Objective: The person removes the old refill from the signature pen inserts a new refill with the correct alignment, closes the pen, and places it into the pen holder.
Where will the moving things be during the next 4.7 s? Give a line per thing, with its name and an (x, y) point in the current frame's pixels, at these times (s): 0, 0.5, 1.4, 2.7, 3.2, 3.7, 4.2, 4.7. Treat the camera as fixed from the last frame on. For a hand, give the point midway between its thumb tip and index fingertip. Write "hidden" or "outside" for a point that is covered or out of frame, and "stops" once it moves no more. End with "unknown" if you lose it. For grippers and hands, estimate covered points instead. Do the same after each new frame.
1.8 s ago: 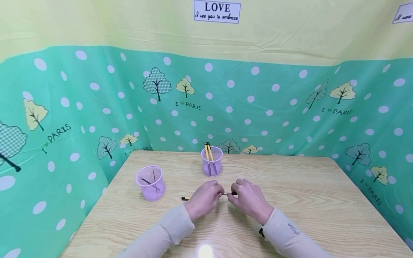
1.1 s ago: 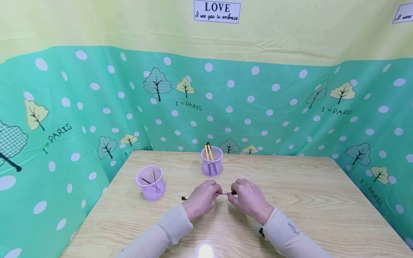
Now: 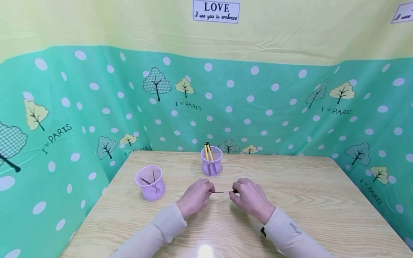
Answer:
thin pen refill: (217, 192) (213, 191) (211, 193) (211, 194) stops
left hand: (210, 194) (205, 193) (204, 194) (203, 195) (202, 193) (198, 190) (191, 187) (185, 186)

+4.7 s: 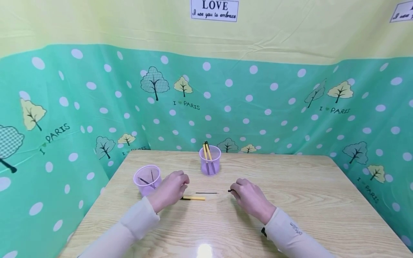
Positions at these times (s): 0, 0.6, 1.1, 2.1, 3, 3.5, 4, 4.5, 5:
thin pen refill: (152, 178) hidden hidden hidden hidden hidden hidden hidden (154, 164)
left hand: (184, 186) (170, 183) (159, 177) (159, 178) (160, 179) (154, 172) (150, 170) (150, 166) (151, 165)

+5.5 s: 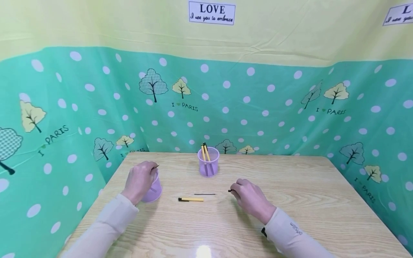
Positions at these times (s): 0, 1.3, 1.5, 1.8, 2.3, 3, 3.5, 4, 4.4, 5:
thin pen refill: (156, 167) (164, 169) (165, 168) (169, 169) (178, 176) (188, 184) (193, 188) (197, 189) (200, 190) (204, 192)
left hand: (154, 169) (161, 171) (161, 171) (163, 173) (172, 178) (182, 187) (187, 190) (191, 192) (192, 192) (197, 193)

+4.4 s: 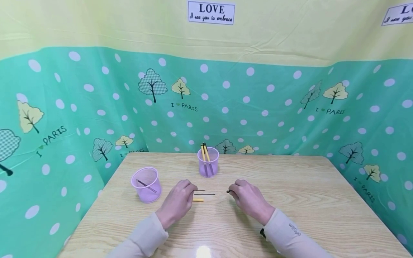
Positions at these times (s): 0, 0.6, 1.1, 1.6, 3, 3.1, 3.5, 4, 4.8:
thin pen refill: (200, 190) (204, 192) (207, 193) (211, 193) (215, 194) stops
left hand: (192, 193) (197, 193) (198, 194) (202, 196) (207, 196) (207, 196) (209, 196) stops

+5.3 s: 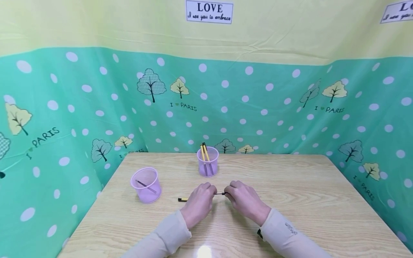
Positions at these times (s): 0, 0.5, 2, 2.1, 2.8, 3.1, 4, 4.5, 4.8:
yellow pen barrel with black end: (183, 200) (183, 200) (183, 200) (183, 200) (183, 200) (183, 200) (183, 200) (200, 200) (201, 198)
left hand: (211, 196) (211, 197) (206, 197) (203, 198) (192, 200) (189, 201) (191, 202) stops

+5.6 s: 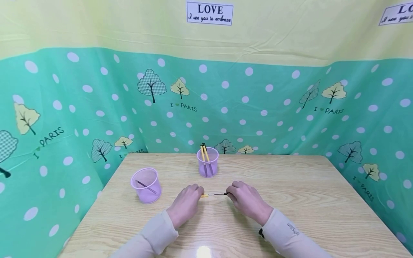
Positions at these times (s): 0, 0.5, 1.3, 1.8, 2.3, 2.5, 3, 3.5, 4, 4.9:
yellow pen barrel with black end: (204, 196) (205, 196) (208, 196) (212, 196) (214, 197) stops
left hand: (195, 199) (196, 199) (200, 199) (204, 199) (207, 199) stops

